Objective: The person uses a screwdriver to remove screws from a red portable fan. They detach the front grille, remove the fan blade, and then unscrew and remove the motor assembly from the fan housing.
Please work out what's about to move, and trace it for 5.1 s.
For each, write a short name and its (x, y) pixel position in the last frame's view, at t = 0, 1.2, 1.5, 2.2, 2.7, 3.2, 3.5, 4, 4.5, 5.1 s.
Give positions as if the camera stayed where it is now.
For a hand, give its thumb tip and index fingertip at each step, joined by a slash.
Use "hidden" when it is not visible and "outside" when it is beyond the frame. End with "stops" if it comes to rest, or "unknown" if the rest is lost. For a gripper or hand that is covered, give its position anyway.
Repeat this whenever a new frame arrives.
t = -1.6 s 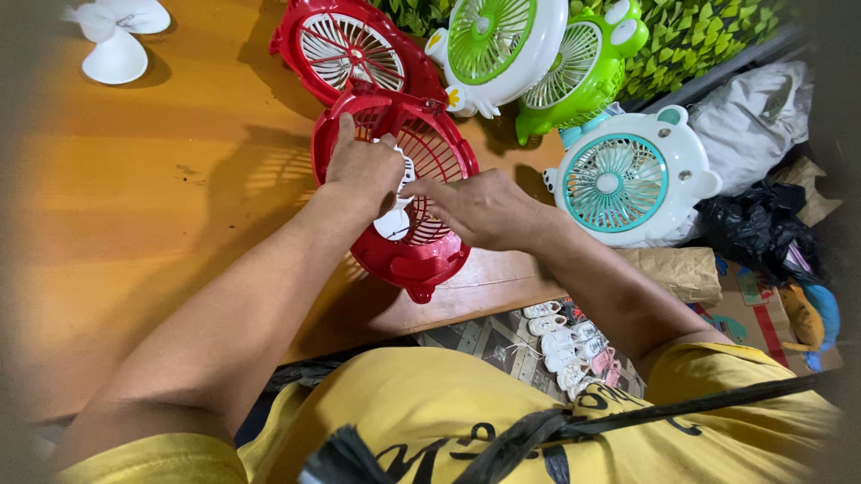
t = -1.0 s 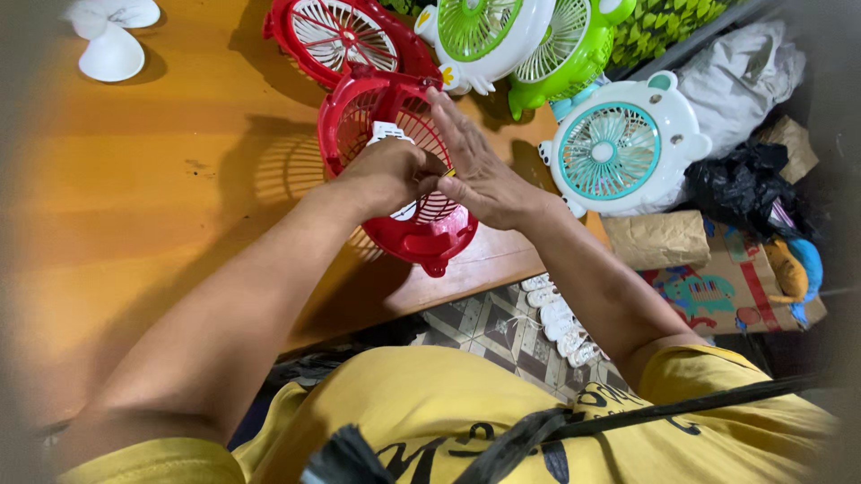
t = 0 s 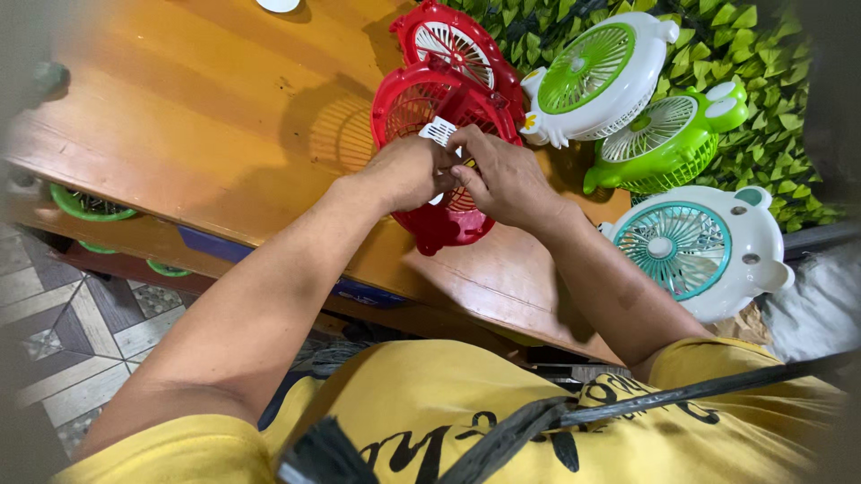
red fan rear housing: (444, 152) (444, 152) (444, 152) (444, 152) (444, 152) (444, 152) (444, 152) (387, 138) (364, 127) (374, 135)
yellow and black screwdriver: (459, 153) (435, 167) (430, 171) (421, 161) (427, 160) (434, 161) (443, 171) (469, 163) (431, 74) (417, 75)
white slotted motor cover: (437, 142) (379, 113) (379, 111) (388, 119) (387, 117) (390, 116) (394, 118) (371, 137) stops
left hand: (456, 181)/(455, 176) (428, 187)/(422, 182) (430, 192)/(428, 182) (424, 195)/(422, 187) (430, 192)/(431, 187) (432, 190)/(424, 185) (444, 198)/(432, 186) (375, 101)/(382, 50) (328, 83)/(341, 58) (334, 98)/(346, 74)
right hand: (456, 171)/(456, 142) (434, 166)/(438, 155) (439, 167)/(437, 155) (429, 172)/(422, 148) (427, 171)/(423, 147) (437, 172)/(430, 149) (443, 180)/(439, 164) (450, 164)/(453, 155) (415, 75)/(422, 70) (406, 78)/(423, 77)

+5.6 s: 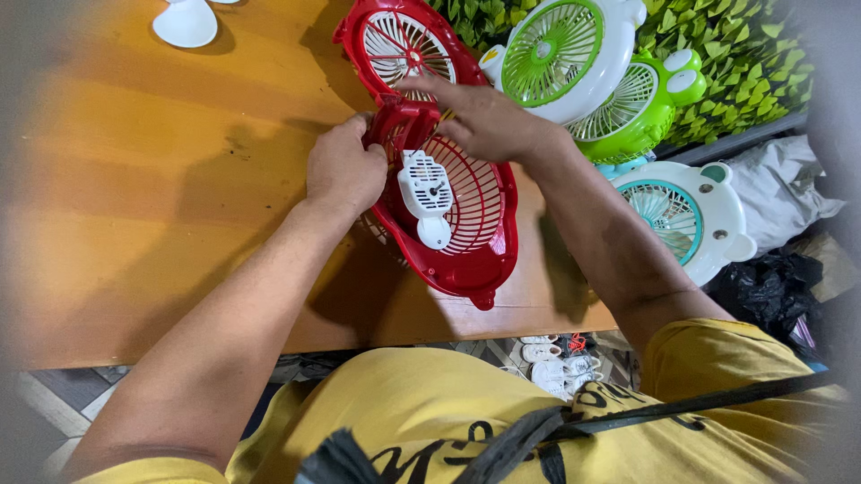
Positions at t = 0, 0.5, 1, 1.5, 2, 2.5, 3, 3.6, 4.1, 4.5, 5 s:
right hand: (441, 129)/(402, 87) (442, 116)/(418, 77) (442, 112)/(425, 86) (442, 110)/(422, 76) (438, 111)/(417, 75) (430, 117)/(404, 74) (430, 125)/(418, 97) (462, 104)/(470, 103) (440, 98)/(457, 108) (452, 108)/(454, 111) (451, 122)/(447, 116)

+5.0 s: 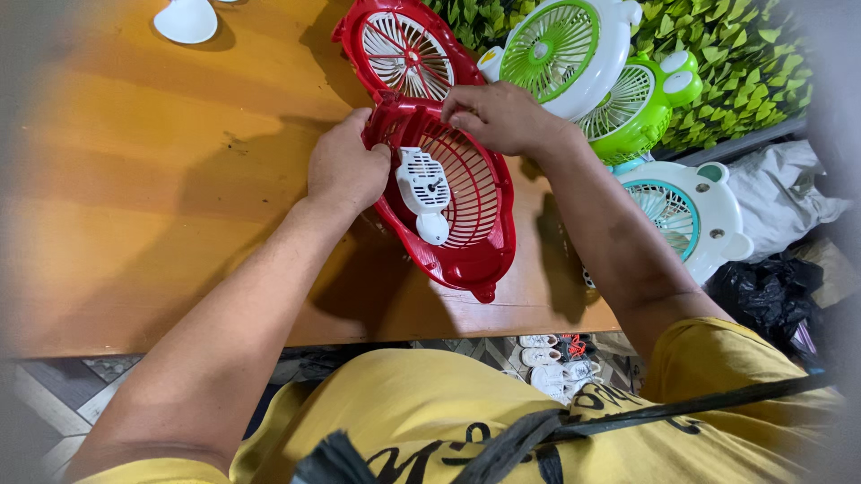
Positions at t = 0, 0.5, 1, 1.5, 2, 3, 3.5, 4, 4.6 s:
left hand: (382, 150)/(378, 113) (385, 149)/(384, 112) (386, 149)/(386, 114) (387, 149)/(385, 117) (389, 149)/(386, 119) (390, 152)/(386, 117) (389, 150)/(386, 119) (388, 150)/(386, 117) (454, 121)/(448, 105)
right hand: (454, 121)/(449, 114) (450, 116)/(449, 111) (455, 128)/(426, 82) (440, 120)/(423, 76) (455, 109)/(434, 59) (453, 130)/(420, 73) (461, 123)/(428, 78) (458, 121)/(430, 76) (455, 99)/(460, 31)

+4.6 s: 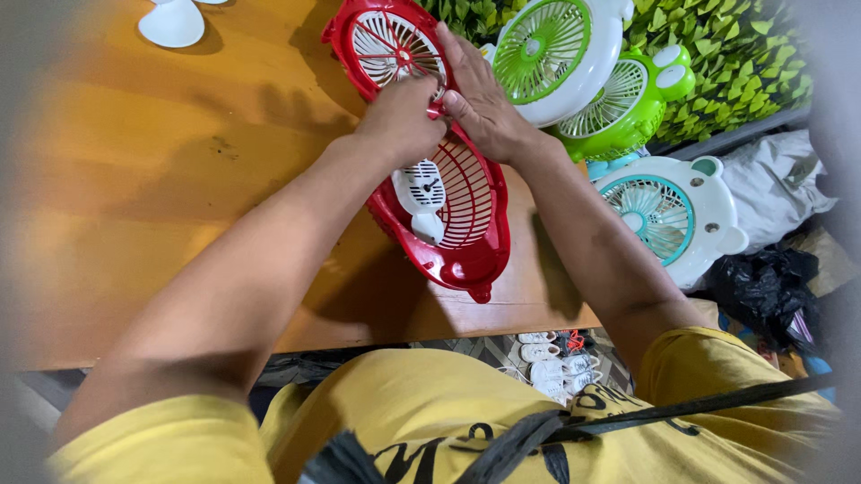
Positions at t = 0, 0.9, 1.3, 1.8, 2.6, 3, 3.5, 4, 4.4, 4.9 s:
red fan rear housing: (436, 198) (449, 194) stops
yellow and black screwdriver: hidden (449, 104) (461, 107) (515, 148) (540, 131) (522, 109) (365, 162) (387, 192) (403, 214) (431, 218)
white slotted motor cover: (421, 194) (421, 194) (421, 194) (426, 205) (435, 130) (333, 129) (304, 141) (306, 147) (346, 181) (378, 207)
left hand: (443, 117)/(436, 101) (440, 117)/(441, 109) (446, 136)/(448, 99) (413, 223)/(441, 130) (424, 151)/(428, 82) (329, 156)/(311, 69) (314, 171)/(262, 64) (317, 187)/(269, 101) (346, 221)/(299, 120) (370, 232)/(340, 142)
right hand: (442, 94)/(445, 27) (453, 99)/(462, 86) (473, 103)/(477, 89) (555, 126)/(546, 132) (581, 126)/(570, 130) (577, 90)/(559, 94) (346, 162)/(346, 154) (332, 197)/(334, 178) (372, 229)/(406, 171) (427, 225)/(426, 196)

